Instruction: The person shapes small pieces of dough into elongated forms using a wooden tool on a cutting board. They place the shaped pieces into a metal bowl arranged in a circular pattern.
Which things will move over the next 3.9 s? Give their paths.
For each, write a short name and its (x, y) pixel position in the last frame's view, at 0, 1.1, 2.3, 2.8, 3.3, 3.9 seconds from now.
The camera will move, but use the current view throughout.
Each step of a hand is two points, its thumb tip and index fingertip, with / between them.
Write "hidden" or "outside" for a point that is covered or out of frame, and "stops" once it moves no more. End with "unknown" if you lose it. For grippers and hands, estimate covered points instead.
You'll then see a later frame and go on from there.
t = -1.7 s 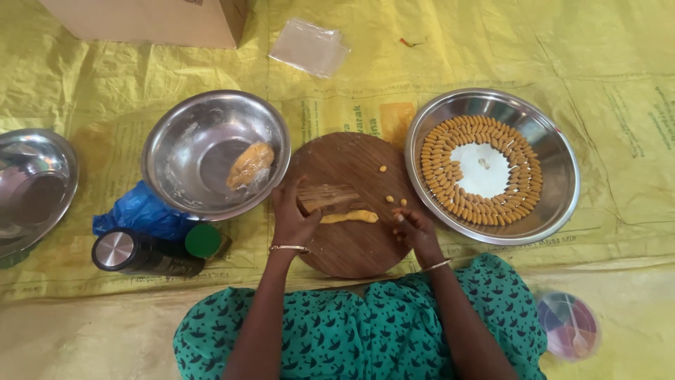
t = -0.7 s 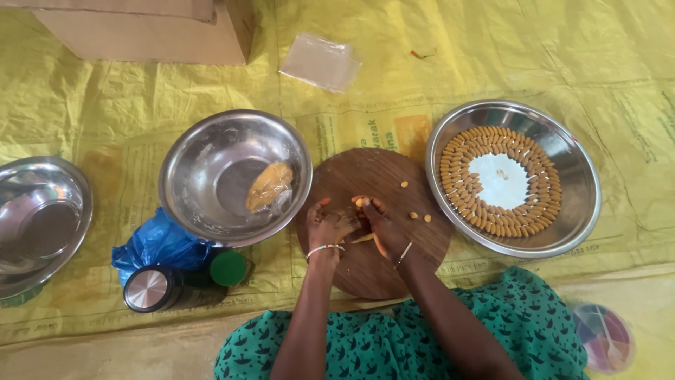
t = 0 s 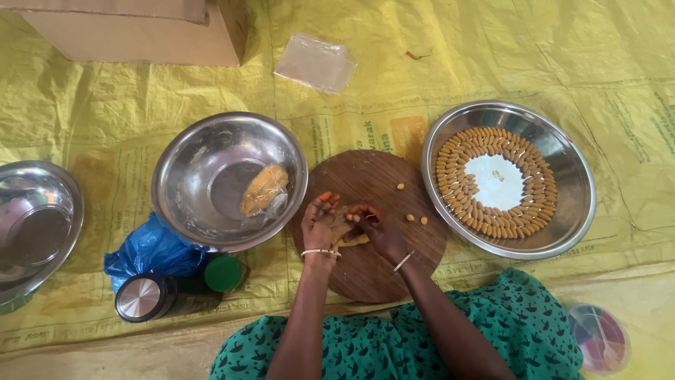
small orange dough piece: (350, 217) (345, 219) (352, 221) (356, 220) (361, 215) (368, 213)
left hand: (332, 216)/(329, 195) (328, 221)/(328, 203) (328, 226)/(328, 208) (329, 226)/(329, 208) (331, 219)/(333, 203) (332, 219)/(335, 203)
right hand: (355, 217)/(352, 212) (345, 219)/(350, 220) (353, 217)/(361, 221) (358, 214)/(364, 217) (368, 209)/(368, 211) (369, 212)/(371, 212)

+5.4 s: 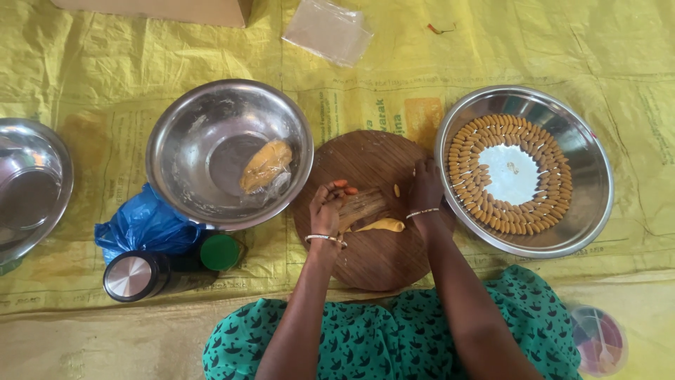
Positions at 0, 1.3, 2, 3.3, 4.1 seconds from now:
small orange dough piece: hidden (354, 205) (355, 201) (365, 200) (374, 198)
right hand: (416, 177)/(415, 167) (355, 204)/(360, 204) (356, 200)/(361, 199) (367, 195)/(373, 194) (375, 198)/(377, 197)

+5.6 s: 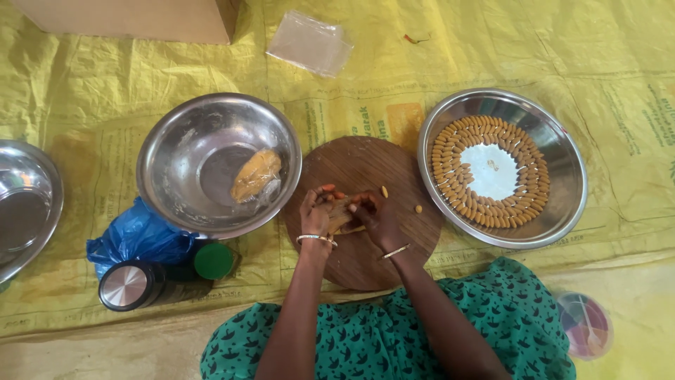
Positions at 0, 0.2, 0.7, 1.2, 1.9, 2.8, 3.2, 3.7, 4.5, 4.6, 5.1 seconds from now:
small orange dough piece: (352, 208) (350, 209) (348, 209) (351, 206) (355, 208) (365, 205) (367, 204) (379, 198) (379, 198) hidden hidden
small orange dough piece: (418, 209) (418, 209) (418, 209) (418, 209) (418, 209) (418, 209) (418, 209) (400, 207) (369, 203) (365, 203) (351, 207)
right hand: (355, 207)/(356, 204) (350, 207)/(352, 206) (347, 207)/(351, 207) (350, 205)/(355, 206) (354, 203)/(363, 203) (367, 204)/(367, 202) (369, 203)/(371, 203) (409, 202)/(409, 194) (387, 204)/(389, 195) (369, 202)/(370, 194) (351, 208)/(353, 205)

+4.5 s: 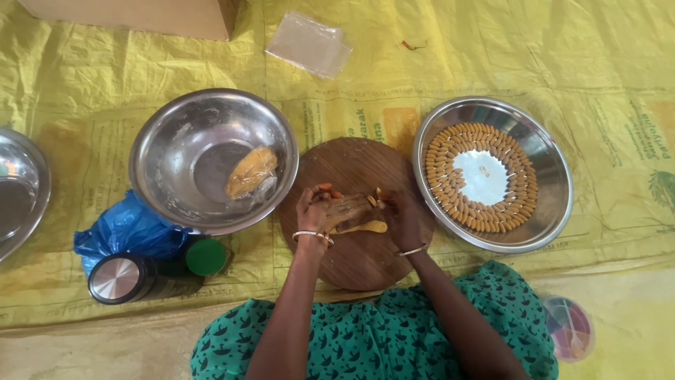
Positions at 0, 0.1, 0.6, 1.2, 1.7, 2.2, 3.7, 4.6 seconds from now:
ridged wooden shaping block: (343, 211) (340, 211) (334, 214) (332, 215) (335, 213) (338, 213) (341, 210) (330, 200)
small orange dough piece: (363, 205) (359, 204) (344, 208) (340, 209) (343, 210) (347, 209) (360, 207) (417, 191)
left hand: (326, 204)/(329, 188) (325, 204)/(328, 188) (322, 206)/(326, 190) (316, 210)/(318, 194) (316, 209)/(317, 195) (316, 208)/(317, 193) (319, 207)/(322, 191) (304, 198)/(294, 187)
right hand: (379, 207)/(381, 198) (362, 204)/(363, 196) (345, 209)/(346, 206) (339, 210)/(344, 209) (344, 207)/(350, 208) (348, 205)/(354, 206) (361, 202)/(366, 203) (419, 188)/(414, 188)

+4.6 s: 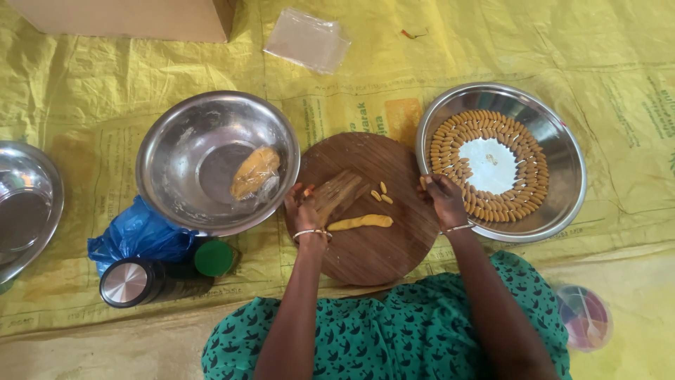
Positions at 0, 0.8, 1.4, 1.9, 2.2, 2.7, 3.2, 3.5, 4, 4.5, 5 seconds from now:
ridged wooden shaping block: (333, 196) (345, 188) stops
small orange dough piece: (424, 183) (417, 187) (459, 176) (448, 188) (448, 187) (447, 188) (448, 186) (448, 187) (451, 194) (451, 194) hidden
left hand: (310, 195)/(300, 184) (331, 221)/(324, 200) (399, 244)/(393, 232) (398, 247)/(393, 236) (400, 247)/(395, 236) (401, 247)/(396, 236) (402, 246)/(396, 234) (402, 245)/(397, 234) (402, 243)/(397, 230) (403, 241)/(399, 228) (408, 249)/(406, 230)
right hand: (427, 179)/(422, 180) (423, 182)/(414, 184) (461, 177)/(459, 172) (450, 186)/(452, 182) (450, 185)/(451, 183) (449, 186)/(452, 184) (454, 186)/(452, 184) (453, 187)/(451, 186) (456, 208)/(456, 206) (428, 236)/(440, 230) (365, 211)/(366, 200)

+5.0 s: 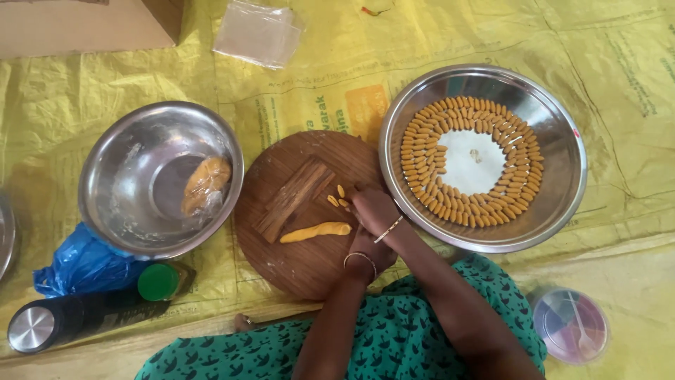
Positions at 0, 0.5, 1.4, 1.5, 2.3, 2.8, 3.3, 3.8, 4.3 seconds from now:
small orange dough piece: (344, 203) (386, 166) (444, 176) stops
small orange dough piece: (333, 201) (333, 201) (333, 201) (333, 201) (333, 201) (332, 201) (335, 200) (461, 178) (447, 182)
right hand: (348, 207)/(349, 196) (386, 174)/(392, 169) (447, 182)/(446, 175) (447, 182)/(447, 175) (451, 177)/(450, 169) (345, 211)/(338, 198) (345, 204)/(339, 191) (464, 176)/(465, 172) (448, 179)/(451, 176)

